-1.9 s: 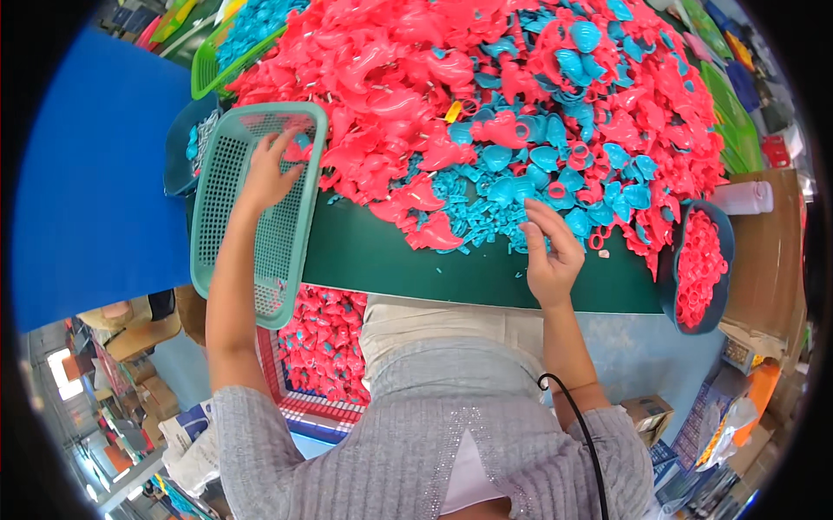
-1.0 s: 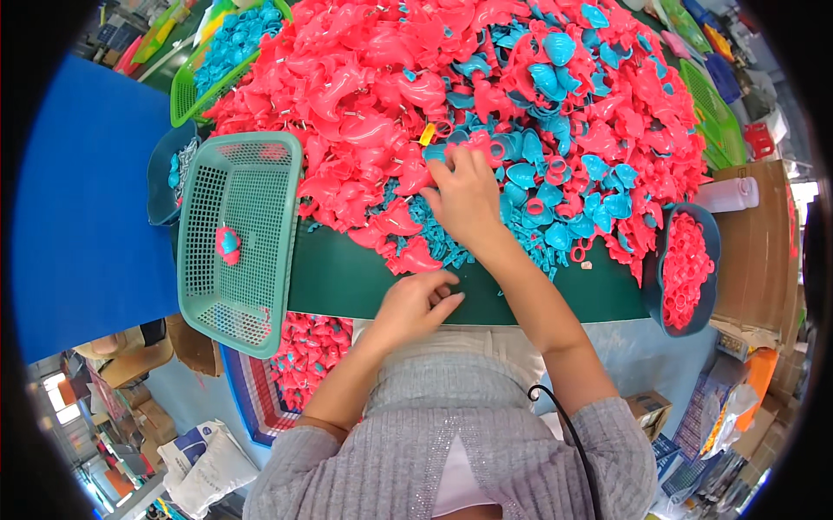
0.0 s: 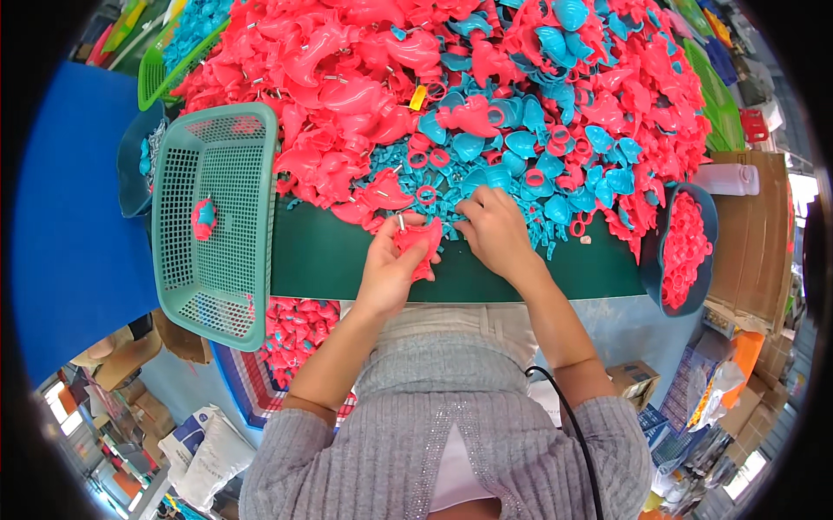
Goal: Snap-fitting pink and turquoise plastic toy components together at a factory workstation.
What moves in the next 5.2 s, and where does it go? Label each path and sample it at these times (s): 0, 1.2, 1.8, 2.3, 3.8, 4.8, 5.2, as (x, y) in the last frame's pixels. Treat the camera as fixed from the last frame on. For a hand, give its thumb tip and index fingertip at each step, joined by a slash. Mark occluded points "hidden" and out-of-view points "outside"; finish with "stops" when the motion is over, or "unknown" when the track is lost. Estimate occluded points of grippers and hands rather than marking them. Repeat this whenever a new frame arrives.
pink toy body half with metal pin: (418, 247) (449, 244) (427, 236) (433, 227) (475, 216) (433, 228) (431, 222)
turquoise ribbed shell piece: hidden (480, 188) (484, 180) (460, 215) (463, 233) (417, 238) (416, 232)
pink toy body half: (469, 117) (469, 117) (469, 117) (469, 117) (469, 117) (465, 115) (446, 127)
left hand: (427, 238)/(422, 225) (463, 236)/(460, 221) (440, 232)/(434, 214) (438, 203)/(439, 195) (432, 198)/(479, 191) (395, 203)/(441, 203) (396, 197)/(439, 197)
right hand: (462, 224)/(464, 213) (471, 234)/(469, 224) (495, 198)/(480, 183) (481, 223)/(471, 210) (473, 250)/(478, 245) (464, 134)/(484, 102) (468, 146)/(474, 123)

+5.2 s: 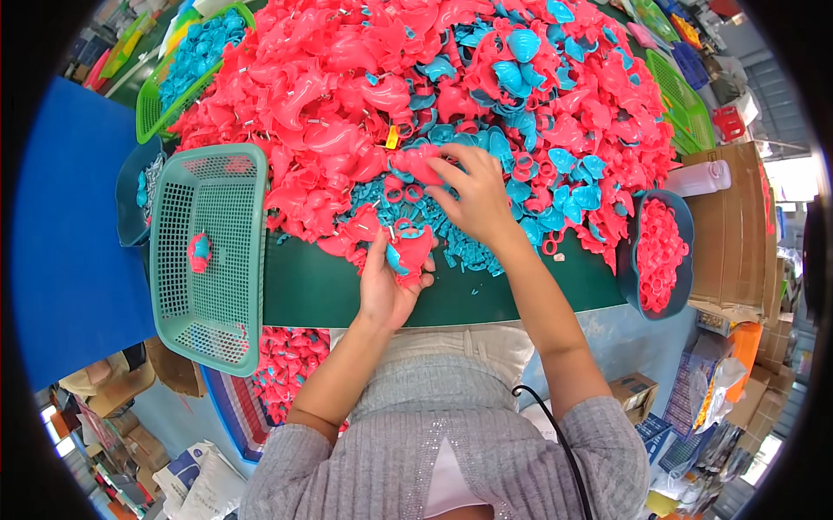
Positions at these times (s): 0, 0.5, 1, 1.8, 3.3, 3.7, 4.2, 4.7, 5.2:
pink toy body half with metal pin: (411, 252) (418, 248) (416, 255) (422, 260) (427, 259) (431, 258) (444, 277) (413, 247) (429, 233)
turquoise ribbed shell piece: (396, 260) (402, 256) (400, 262) (406, 265) (411, 266) (413, 264) (430, 280) (398, 254) (410, 242)
glossy pink toy body half: hidden hidden hidden (595, 112) (572, 176) (538, 198) hidden hidden hidden
pink toy body half: hidden hidden hidden hidden hidden hidden hidden (550, 138) (465, 236)
left hand: (377, 229)/(416, 228) (383, 225)/(422, 225) (384, 229)/(423, 231) (388, 234)/(428, 237) (394, 233)/(436, 237) (394, 230)/(437, 233) (413, 248)/(450, 254) (380, 224)/(417, 223) (386, 210)/(429, 203)
right hand: (441, 179)/(445, 157) (454, 162)/(458, 155) (525, 163)/(536, 148) (580, 112)/(610, 98) (588, 187)/(573, 147) (567, 195)/(528, 172) (452, 176)/(448, 150) (527, 151)/(538, 147) (459, 253)/(458, 220)

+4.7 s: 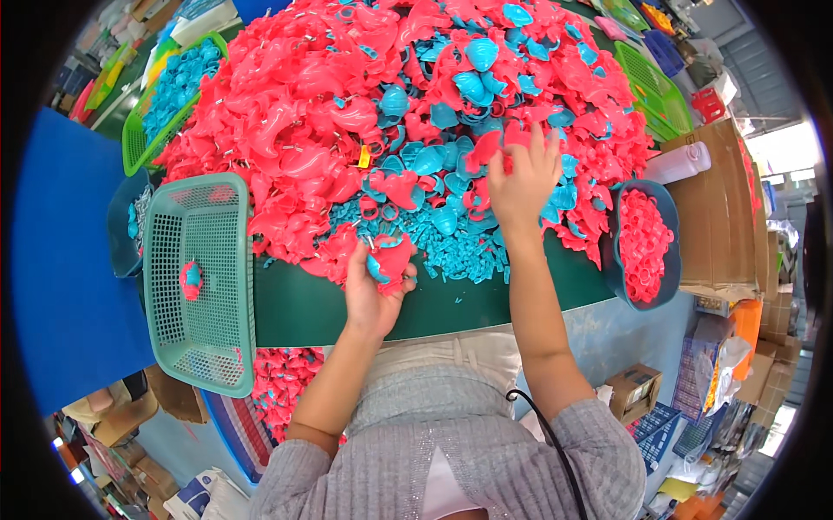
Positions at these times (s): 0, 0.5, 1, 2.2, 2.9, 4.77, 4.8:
turquoise ribbed shell piece: (376, 269) (368, 261) (373, 271) (351, 279) (352, 278) hidden hidden
pink toy body half: (518, 140) (430, 248) (408, 257) (399, 265) (403, 262) (385, 253) (381, 254)
left hand: (358, 241)/(394, 238) (361, 228)/(402, 217) (372, 232)/(413, 229) (362, 244)/(409, 226) (368, 240)/(416, 226) (366, 258)/(386, 248) (361, 260)/(380, 251)
right hand: (496, 157)/(507, 151) (435, 263)/(430, 231) (420, 281)/(415, 241) (409, 296)/(405, 239) (414, 298)/(411, 238) (407, 281)/(405, 259) (404, 281)/(402, 259)

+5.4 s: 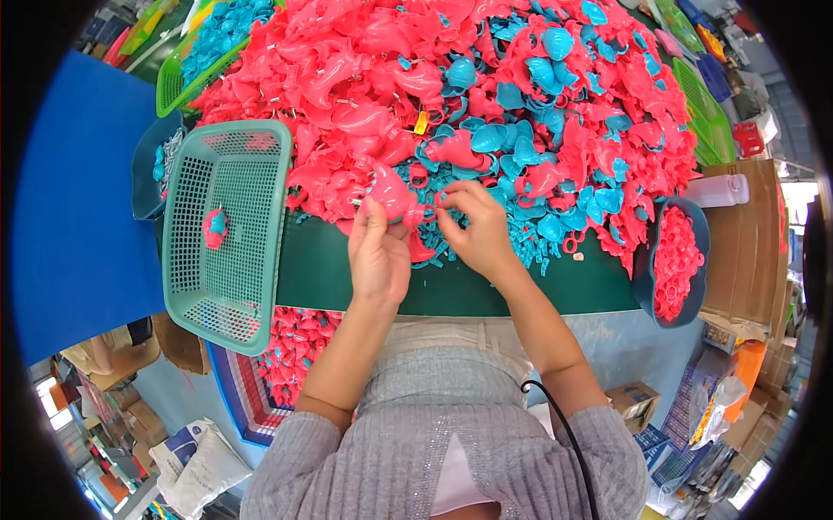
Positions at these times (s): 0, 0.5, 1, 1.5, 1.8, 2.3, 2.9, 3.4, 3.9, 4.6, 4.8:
pink toy body half with metal pin: (392, 198) (421, 199) (390, 206) (218, 182) stops
pink toy body half: (454, 149) (454, 149) (454, 149) (454, 149) (454, 149) (453, 152) (447, 237) (433, 232) (480, 201) stops
pink toy body half: (392, 194) (421, 195) (390, 202) (223, 185) stops
small pink ring: (441, 200) (456, 223) (415, 226) hidden hidden hidden hidden hidden hidden hidden hidden
curved pink toy shell: hidden hidden hidden hidden hidden hidden hidden hidden hidden (435, 249) (433, 228)
left hand: (364, 202)/(384, 186) (384, 204)/(415, 184) (347, 213)/(373, 193) (337, 213)/(345, 200) (365, 236)/(362, 226) (393, 209)/(412, 205) (435, 235)/(430, 214) (433, 230)/(422, 215) (437, 224)/(428, 199) (431, 267)/(425, 251) (441, 255)/(432, 222)
right hand: (442, 212)/(444, 201) (450, 237)/(464, 209) (426, 237)/(438, 195) (394, 242)/(398, 212) (437, 192)/(448, 154) (460, 168)/(464, 130) (460, 230)/(458, 212) (480, 211)/(477, 186) (501, 187)/(505, 180) (465, 216)/(462, 203) (461, 220)/(459, 208)

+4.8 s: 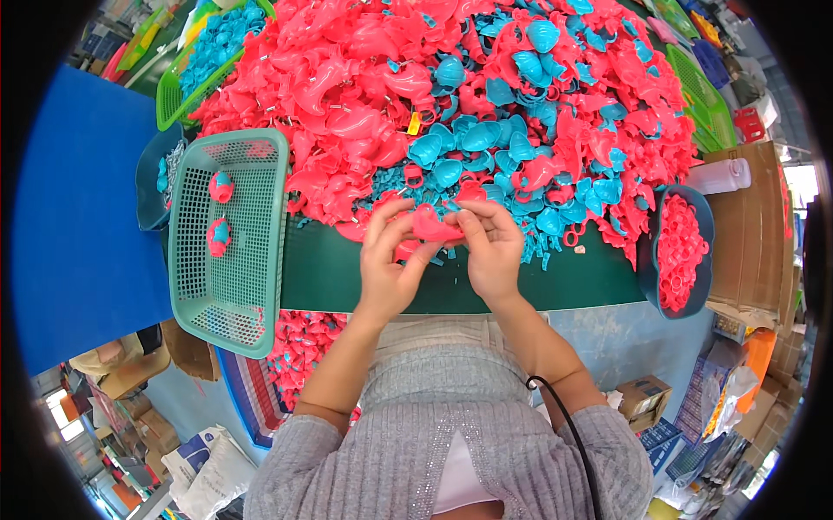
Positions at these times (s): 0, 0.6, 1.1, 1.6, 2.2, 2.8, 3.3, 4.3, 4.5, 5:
curved pink toy shell: (432, 226) (379, 235) (356, 229) hidden hidden hidden hidden hidden hidden hidden
pink toy body half with metal pin: hidden (413, 245) (413, 245) (430, 245) (441, 239) (446, 251) (439, 260) (384, 250) (400, 248) (397, 246)
left hand: (441, 252)/(431, 220) (350, 226)/(369, 211) (383, 237)/(381, 219) (451, 252)/(421, 218) (441, 249)/(421, 200) (439, 239)/(442, 210) (432, 249)/(437, 222) (389, 244)/(382, 224) (404, 243)/(397, 224) (403, 237)/(398, 223)
right hand: (460, 217)/(457, 205) (467, 217)/(469, 209) (459, 202)/(455, 196) (452, 201)/(449, 196) (446, 230)/(436, 210) (460, 236)/(456, 222) (434, 236)/(437, 222) (447, 212)/(443, 206) (461, 213)/(460, 206) (451, 236)/(449, 228)

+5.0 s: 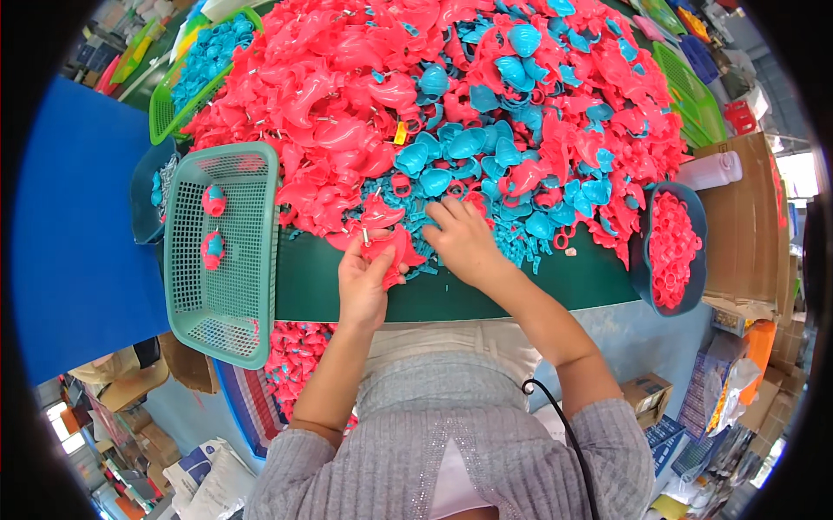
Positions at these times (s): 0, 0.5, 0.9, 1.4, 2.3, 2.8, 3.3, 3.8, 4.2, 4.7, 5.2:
pink toy body half: (474, 203) (474, 203) (474, 203) (474, 203) (474, 203) (474, 203) (474, 203) (474, 203) (474, 203) (470, 204) (408, 231)
pink toy body half with metal pin: (387, 256) (422, 260) (426, 264) (400, 251) (434, 237) (448, 239) (447, 242) (439, 236) (409, 244) (426, 243) (427, 241)
turquoise ribbed shell piece: (435, 182) (435, 182) (435, 182) (433, 182) (439, 236) (433, 245) (431, 250) (424, 250) (393, 250) (410, 248) (409, 245)
left hand: (392, 247)/(386, 232) (433, 248)/(429, 237) (440, 255)/(434, 244) (404, 244)/(402, 227) (395, 213)/(433, 205) (405, 215)/(443, 204) (406, 219)/(449, 204) (393, 221)/(436, 208) (365, 224)/(412, 216) (382, 221)/(431, 219) (383, 213)/(432, 206)
right hand: (439, 243)/(437, 236) (441, 247)/(441, 235) (446, 251)/(435, 241) (420, 198)/(435, 184) (452, 258)/(457, 249) (451, 260)/(451, 254) (450, 267)/(450, 262) (448, 264)/(448, 251) (502, 209)/(508, 197) (483, 232)/(487, 222) (443, 268)/(447, 229)

